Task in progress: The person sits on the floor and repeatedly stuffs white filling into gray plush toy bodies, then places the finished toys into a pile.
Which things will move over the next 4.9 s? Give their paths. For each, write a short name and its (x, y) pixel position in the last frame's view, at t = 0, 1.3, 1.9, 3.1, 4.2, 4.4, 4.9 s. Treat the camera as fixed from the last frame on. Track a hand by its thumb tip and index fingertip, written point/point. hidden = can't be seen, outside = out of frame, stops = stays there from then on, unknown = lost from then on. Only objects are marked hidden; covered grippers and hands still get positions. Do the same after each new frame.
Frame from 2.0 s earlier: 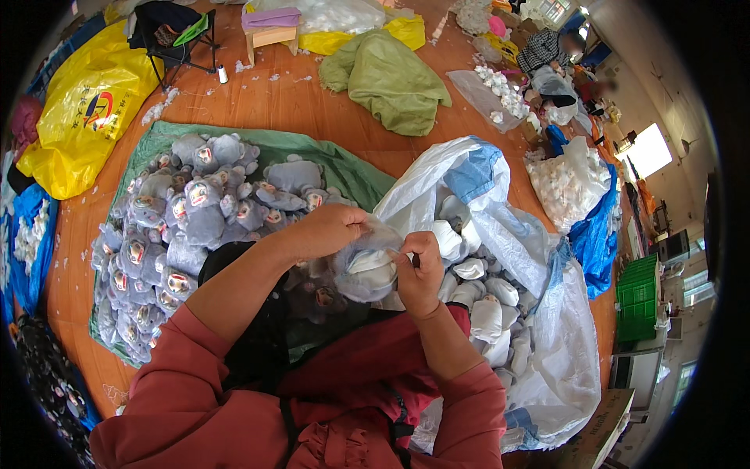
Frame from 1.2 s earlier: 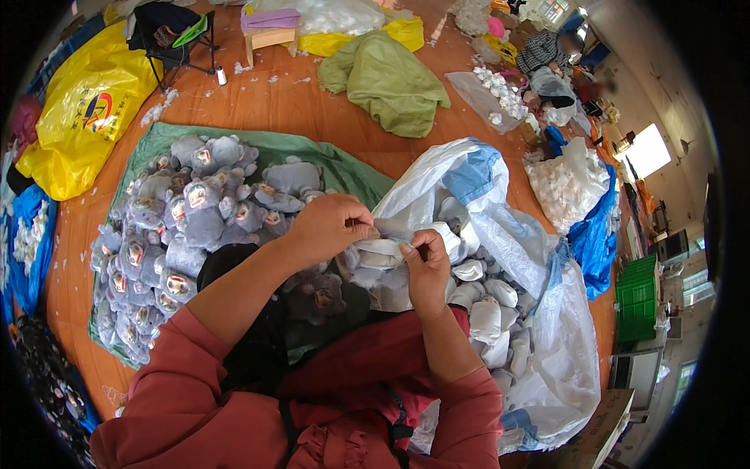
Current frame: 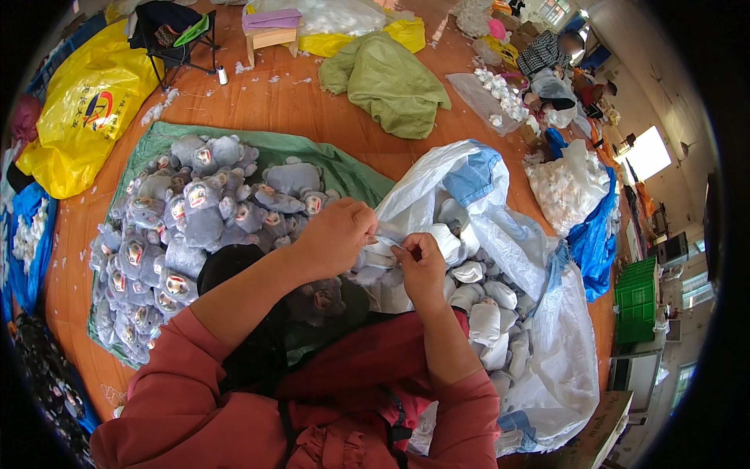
gray plush toy with doll face: (375, 260) (367, 275) (356, 257) (384, 244) (388, 233) (381, 241) (384, 237)
left hand: (370, 237)/(364, 229) (351, 255)/(368, 242) (348, 237)/(351, 228) (364, 262)/(385, 210) (359, 230)/(370, 212) (348, 238)/(357, 222) (377, 230)/(376, 223)
right hand: (394, 252)/(404, 248) (390, 255)/(398, 252) (359, 287)/(369, 246) (391, 257)/(386, 248) (427, 251)/(423, 233) (393, 270)/(390, 239) (415, 235)/(415, 222)

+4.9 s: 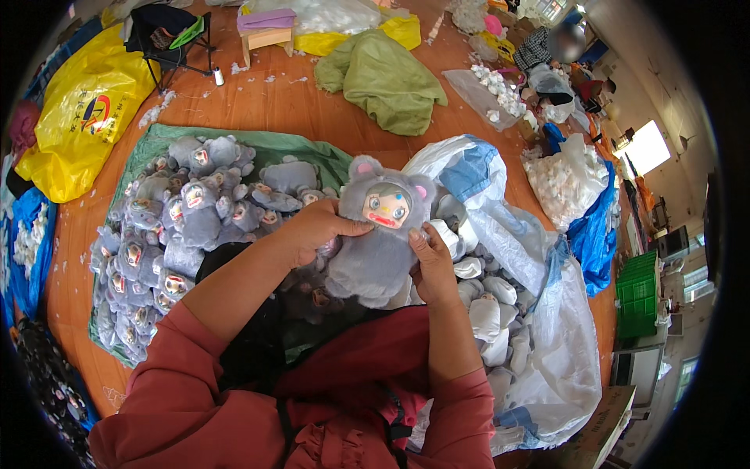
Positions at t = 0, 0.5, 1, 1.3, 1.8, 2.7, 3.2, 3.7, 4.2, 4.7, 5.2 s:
gray plush toy with doll face: (380, 232) (394, 240) (393, 233) (399, 237) (391, 235) (269, 218) stops
gray plush toy with white lining: (484, 319) (484, 319) (484, 319) (484, 319) (484, 319) (484, 319) (484, 319) (484, 319) (491, 297) (399, 214) (392, 245)
left hand: (373, 226)/(373, 218) (370, 257)/(361, 258) (362, 234)/(350, 241) (361, 239)/(363, 224) (357, 228)/(355, 218) (239, 222)/(241, 211) (366, 244)/(378, 225) (354, 255)/(359, 243) (365, 260)/(371, 245) (377, 206)/(365, 184) (382, 224)/(372, 217)
right hand: (411, 230)/(412, 217) (431, 225)/(425, 224) (451, 222)/(435, 226) (462, 223)/(441, 225) (440, 221)/(434, 216) (393, 234)/(387, 228) (441, 227)/(439, 218) (486, 333)/(479, 341) (488, 302)/(489, 302) (397, 240)/(402, 216) (391, 267)/(392, 238)

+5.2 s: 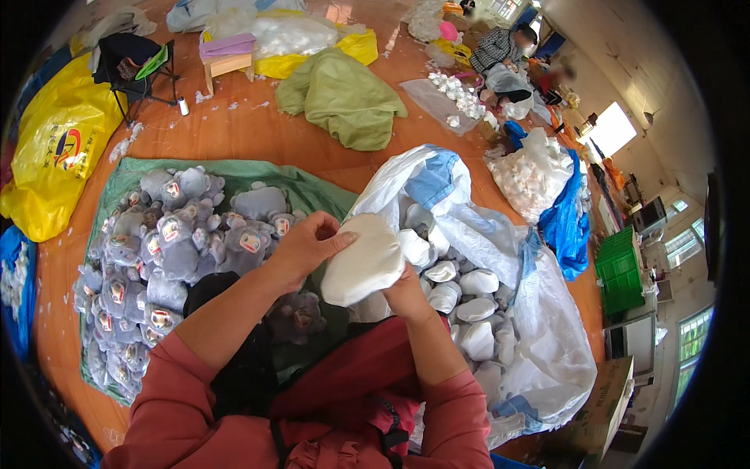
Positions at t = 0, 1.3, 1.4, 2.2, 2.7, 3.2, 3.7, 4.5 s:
gray plush toy with white lining: (363, 259) (366, 301) (366, 301) (320, 288) (328, 294) (344, 285) (354, 286) (359, 288)
left hand: (351, 240)/(341, 235) (361, 300)/(359, 263) (362, 300)/(360, 263) (336, 268)/(334, 249) (346, 267)/(342, 248) (366, 290)/(362, 258) (368, 287)/(363, 257) (355, 297)/(363, 235)
right hand: (365, 280)/(363, 253) (358, 278)/(348, 265) (358, 277)/(348, 265) (358, 293)/(338, 262) (328, 294)/(338, 260) (340, 275)/(347, 270) (350, 275)/(354, 264) (361, 273)/(373, 258)

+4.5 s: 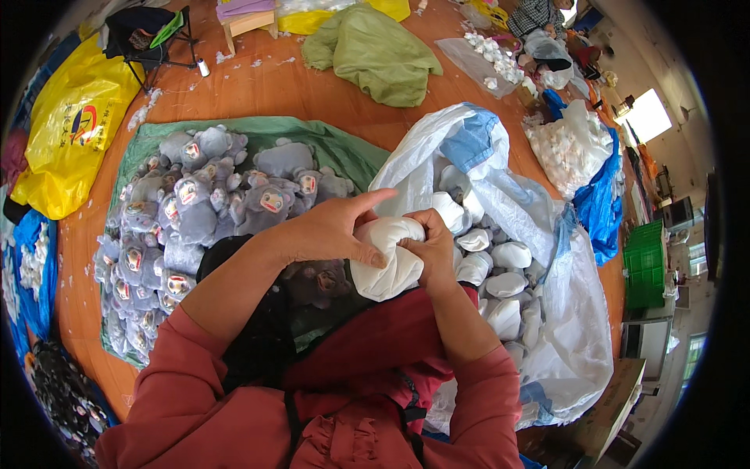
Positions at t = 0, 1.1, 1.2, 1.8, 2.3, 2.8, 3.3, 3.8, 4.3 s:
gray plush toy with white lining: (387, 258) (379, 241) (380, 240) (399, 239) (388, 228) (383, 237) (383, 240) (382, 248) (375, 255)
left hand: (381, 269)/(394, 197) (380, 229)/(382, 194) (383, 227)/(383, 199) (400, 255)/(407, 213) (383, 231)/(397, 208) (372, 253)/(401, 224) (373, 257)/(403, 233) (388, 240)/(382, 217) (375, 252)/(376, 229)
right hand: (391, 239)/(404, 223) (366, 261)/(375, 205) (367, 257)/(377, 206) (381, 241)/(391, 210) (413, 232)/(396, 197) (410, 245)/(387, 215) (381, 245)/(386, 223) (380, 254)/(386, 237) (381, 260)/(382, 238)

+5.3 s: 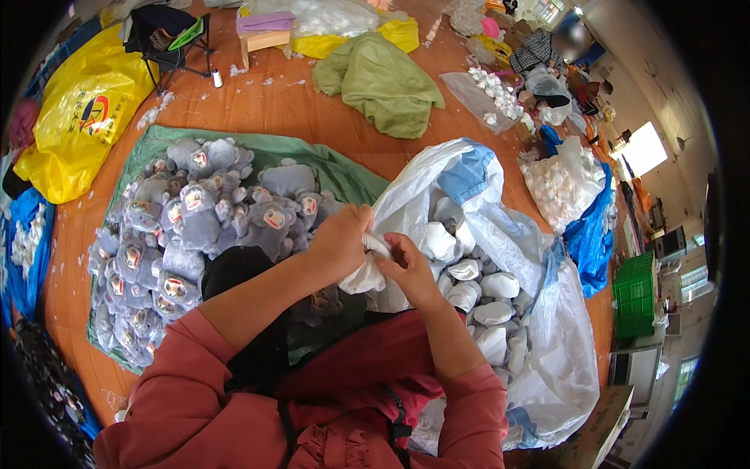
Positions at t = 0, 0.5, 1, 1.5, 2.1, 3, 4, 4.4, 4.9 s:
gray plush toy with white lining: (367, 265) (376, 249) (382, 257) (393, 258) (391, 249) (399, 240) (392, 239) (399, 248) (411, 260)
left hand: (360, 242)/(365, 229) (363, 225)/(367, 207) (375, 253)/(374, 236) (384, 277)/(394, 236) (379, 253)/(386, 222) (381, 248)/(384, 209) (374, 243)/(374, 216) (405, 294)/(417, 288) (397, 250)/(386, 228)
right hand: (373, 265)/(380, 239) (351, 283)/(385, 221) (371, 279)/(392, 231) (384, 266)/(403, 238) (389, 253)/(398, 236) (399, 243)/(415, 231) (383, 259)/(408, 241) (401, 244)/(408, 226) (426, 235)/(430, 220)

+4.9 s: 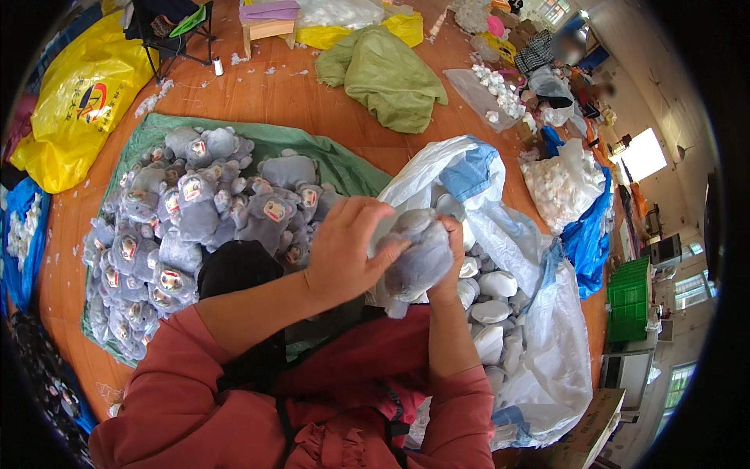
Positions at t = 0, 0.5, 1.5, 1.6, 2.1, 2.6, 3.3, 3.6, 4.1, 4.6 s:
gray plush toy with white lining: (416, 258) (406, 273) (391, 263) (392, 267) (416, 236) (399, 229) (398, 231) (378, 223) (368, 242) (371, 243)
left hand: (404, 248)/(394, 225) (396, 247)/(369, 251) (380, 227)/(356, 236) (380, 227)/(363, 239) (369, 190)/(370, 185) (381, 210)/(375, 190) (369, 247)/(376, 217) (358, 235)/(352, 219) (351, 251)/(350, 233) (350, 249)/(347, 234)
right hand: (431, 234)/(435, 218) (411, 248)/(424, 240) (417, 255)/(437, 248) (418, 257)/(434, 246) (419, 254)/(407, 223) (405, 251)/(404, 223) (390, 240)/(381, 256) (411, 237)/(404, 244) (397, 250)/(398, 240) (398, 252)/(395, 244)

